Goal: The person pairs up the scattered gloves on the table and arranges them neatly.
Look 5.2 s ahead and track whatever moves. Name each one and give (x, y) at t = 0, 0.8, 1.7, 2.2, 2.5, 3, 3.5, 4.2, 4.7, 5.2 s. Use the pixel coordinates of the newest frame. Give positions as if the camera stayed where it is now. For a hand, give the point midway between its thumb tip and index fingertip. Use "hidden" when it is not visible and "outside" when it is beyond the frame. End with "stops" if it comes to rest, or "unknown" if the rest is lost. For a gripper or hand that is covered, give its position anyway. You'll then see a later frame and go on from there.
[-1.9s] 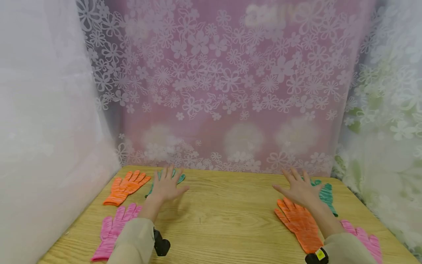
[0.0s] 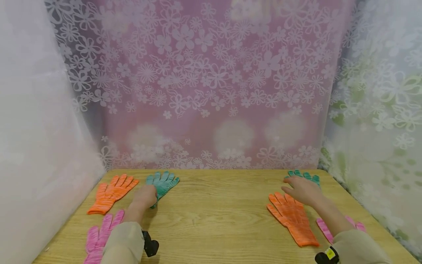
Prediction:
green knit glove: (160, 186) (165, 181) (171, 178) (170, 178) (170, 178) (166, 172) (169, 176) (182, 188) (184, 195) (185, 198)
green knit glove: (306, 181) (306, 181) hidden hidden hidden (302, 178) (273, 166) (242, 173) (231, 177) (226, 181)
left hand: (157, 198) (163, 188) (164, 176) (164, 175) (162, 176) (161, 171) (161, 175) (176, 196) (186, 211) (190, 214)
right hand: (285, 186) (302, 185) unknown

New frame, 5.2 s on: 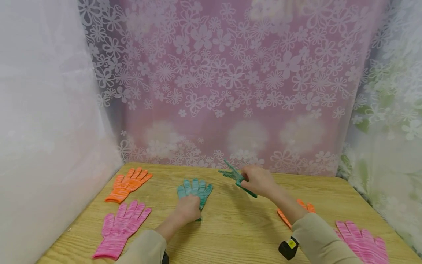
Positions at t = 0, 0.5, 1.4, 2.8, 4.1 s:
green knit glove: (237, 178) (231, 179) (214, 181) (194, 193) (195, 195)
left hand: (200, 211) (193, 204) (187, 210) (187, 211) (187, 199)
right hand: (248, 181) (243, 183) (225, 183) (196, 206) (193, 217)

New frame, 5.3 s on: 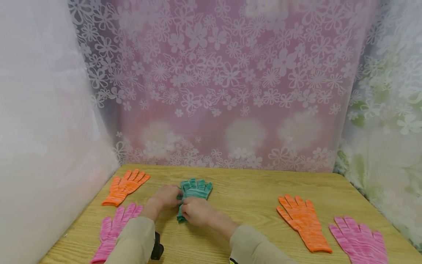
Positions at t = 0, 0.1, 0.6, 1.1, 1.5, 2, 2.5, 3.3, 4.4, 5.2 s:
left hand: (187, 201) (187, 201) (186, 202) (184, 203) (186, 187) (191, 188) (187, 189) (186, 194) (189, 191) (204, 215)
right hand: (190, 214) (189, 216) (195, 219) (198, 220) (201, 212) (203, 215) (202, 215) (203, 215) (205, 210) (211, 198)

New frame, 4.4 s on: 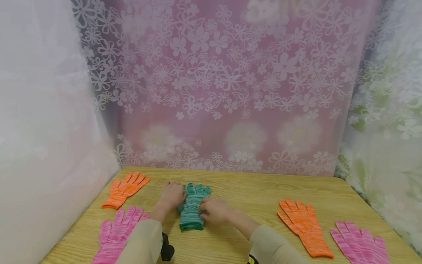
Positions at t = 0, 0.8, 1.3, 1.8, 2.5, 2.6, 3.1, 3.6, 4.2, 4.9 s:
left hand: (189, 194) (205, 218) (203, 222) (203, 222) (203, 223) (203, 223) (203, 223) (203, 224) (203, 227) (203, 228)
right hand: (205, 213) (211, 201) (209, 204) (209, 196) (212, 198) (211, 198) (210, 200) (212, 201) (211, 199) (206, 199)

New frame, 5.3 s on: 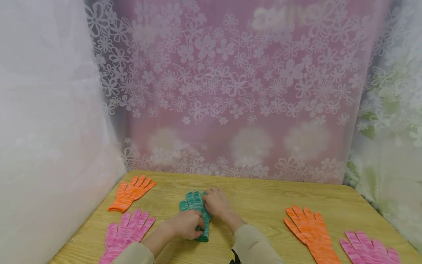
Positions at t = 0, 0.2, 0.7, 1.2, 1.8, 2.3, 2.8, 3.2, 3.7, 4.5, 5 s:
left hand: (208, 233) (208, 233) (208, 230) (186, 193) (192, 194) (192, 194) (190, 194) (190, 193) (194, 201) (199, 190) (200, 190)
right hand: (210, 201) (210, 201) (212, 203) (205, 220) (204, 223) (205, 223) (204, 224) (204, 224) (204, 224) (209, 226) (209, 228)

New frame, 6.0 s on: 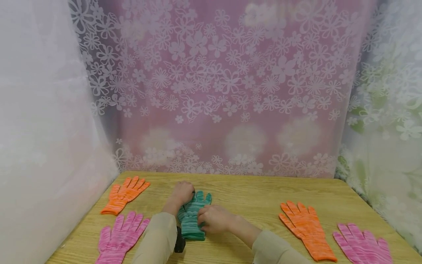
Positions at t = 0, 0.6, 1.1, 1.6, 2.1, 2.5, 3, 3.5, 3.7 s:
green knit glove: (193, 216) (192, 215) (192, 214) (194, 216) (193, 216) (194, 215) (194, 207) stops
left hand: (198, 193) (198, 195) (199, 195) (208, 197) (206, 197) (202, 198) (209, 223) (210, 234) (209, 234)
right hand: (205, 227) (205, 227) (206, 226) (207, 224) (207, 224) (213, 210) (217, 197) (213, 199) (213, 198)

